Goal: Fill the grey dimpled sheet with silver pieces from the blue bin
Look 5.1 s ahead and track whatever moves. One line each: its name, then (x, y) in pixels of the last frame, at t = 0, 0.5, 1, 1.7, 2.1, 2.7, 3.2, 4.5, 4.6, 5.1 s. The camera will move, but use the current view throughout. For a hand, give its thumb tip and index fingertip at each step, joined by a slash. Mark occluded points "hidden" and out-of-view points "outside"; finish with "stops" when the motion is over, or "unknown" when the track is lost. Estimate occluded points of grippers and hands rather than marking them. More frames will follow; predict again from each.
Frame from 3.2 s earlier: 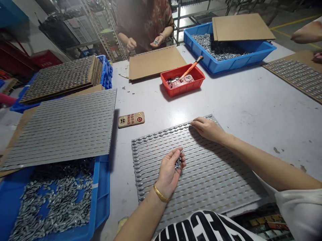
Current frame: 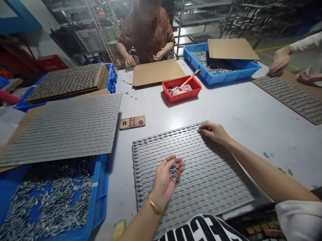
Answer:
handful of small silver pieces: (174, 171) (178, 169) (180, 167) (178, 161) (183, 168) (183, 168) (183, 163) (178, 167) (178, 166) (168, 175)
left hand: (176, 161)/(175, 157) (180, 159)/(179, 157) (183, 155)/(182, 155) (181, 156)/(182, 152) (186, 157)/(184, 155) (187, 154)/(185, 157) (189, 152)/(187, 158) (181, 158)/(180, 158) (181, 159)/(180, 158) (170, 165)/(169, 162)
right hand: (201, 129)/(200, 129) (200, 127)/(197, 128) (193, 144)/(189, 142) (203, 133)/(201, 133) (204, 125)/(202, 126) (198, 139)/(195, 137) (191, 160)/(188, 158) (208, 123)/(207, 124) (208, 123)/(208, 124) (210, 121)/(209, 122)

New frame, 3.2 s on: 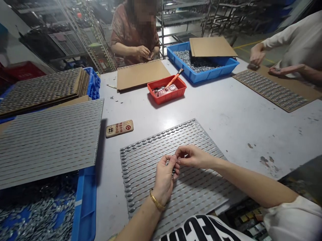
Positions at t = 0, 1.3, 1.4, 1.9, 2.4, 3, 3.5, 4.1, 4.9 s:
handful of small silver pieces: (171, 167) (168, 171) (167, 170) (158, 181) (144, 194) (124, 202) (122, 191) (121, 192) (125, 189)
left hand: (176, 155)/(175, 161) (170, 162)/(169, 161) (170, 162)/(169, 161) (159, 170)/(158, 168) (144, 185)/(144, 179) (125, 188)/(129, 183) (122, 183)/(124, 177) (119, 181)/(125, 176) (126, 177)/(130, 174)
right hand: (179, 162)/(176, 161) (195, 122)/(195, 122) (195, 122)/(195, 122) (197, 120)/(196, 121) (149, 187)/(142, 181) (130, 185)/(126, 184) (132, 161)/(128, 161) (135, 158)/(133, 160) (131, 176)/(126, 176)

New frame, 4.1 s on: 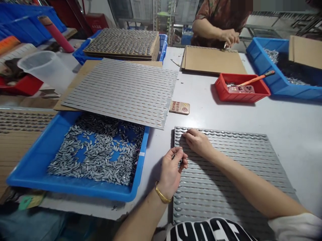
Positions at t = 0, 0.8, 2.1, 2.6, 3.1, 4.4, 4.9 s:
handful of small silver pieces: (180, 161) (186, 160) (190, 161) (195, 163) (194, 162) (198, 165) (200, 166)
left hand: (184, 150)/(183, 148) (191, 151)/(191, 149) (193, 151)/(192, 147) (199, 154)/(200, 148) (197, 154)/(195, 152) (200, 156)/(202, 154) (201, 155)/(203, 152)
right hand: (188, 137)/(183, 138) (195, 152)/(188, 150) (197, 152)/(192, 152) (201, 149)/(195, 146) (200, 138)/(194, 137) (205, 135)/(201, 137) (206, 137)/(200, 136)

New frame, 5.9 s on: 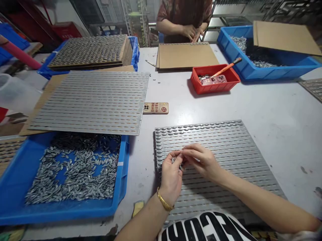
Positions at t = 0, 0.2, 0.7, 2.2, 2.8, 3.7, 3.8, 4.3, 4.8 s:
right hand: (188, 157)/(179, 153) (193, 151)/(184, 149) (190, 134)/(185, 134) (190, 155)/(186, 155) (199, 135)/(197, 134) (196, 134)/(191, 133) (195, 141)/(190, 138) (202, 142)/(198, 141) (201, 132)/(196, 132)

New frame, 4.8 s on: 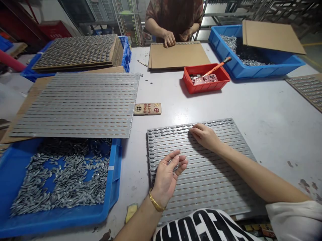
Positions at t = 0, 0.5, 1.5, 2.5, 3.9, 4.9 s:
handful of small silver pieces: (176, 167) (176, 167) (178, 167) (180, 164) (168, 166) (146, 170)
left hand: (179, 157)/(178, 153) (179, 155)/(178, 156) (179, 159)/(181, 156) (190, 157)/(188, 154) (176, 159)/(176, 158) (145, 162)/(147, 158)
right hand: (193, 132)/(189, 133) (184, 156)/(180, 154) (200, 132)/(197, 133) (191, 157)/(190, 155) (186, 157)/(179, 153) (161, 143)/(159, 145)

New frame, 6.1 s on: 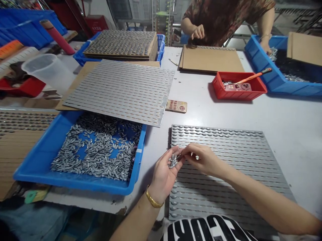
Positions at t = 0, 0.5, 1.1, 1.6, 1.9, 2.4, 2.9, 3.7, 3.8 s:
handful of small silver pieces: (173, 161) (164, 159) (173, 160) (178, 162) (160, 159) (173, 162) (180, 165) (178, 161) (181, 160)
left hand: (173, 150)/(176, 147) (163, 153)/(165, 147) (172, 152)/(176, 145) (178, 152)/(181, 147) (162, 151)/(166, 149) (174, 154)/(174, 153) (185, 157)/(184, 153) stops
right hand: (187, 155)/(183, 156) (191, 138)/(186, 139) (180, 155)/(175, 149) (185, 159)/(180, 158) (201, 145)/(194, 144) (196, 138)/(191, 139) (196, 145)/(190, 141) (204, 140)/(201, 140) (202, 138)/(199, 139)

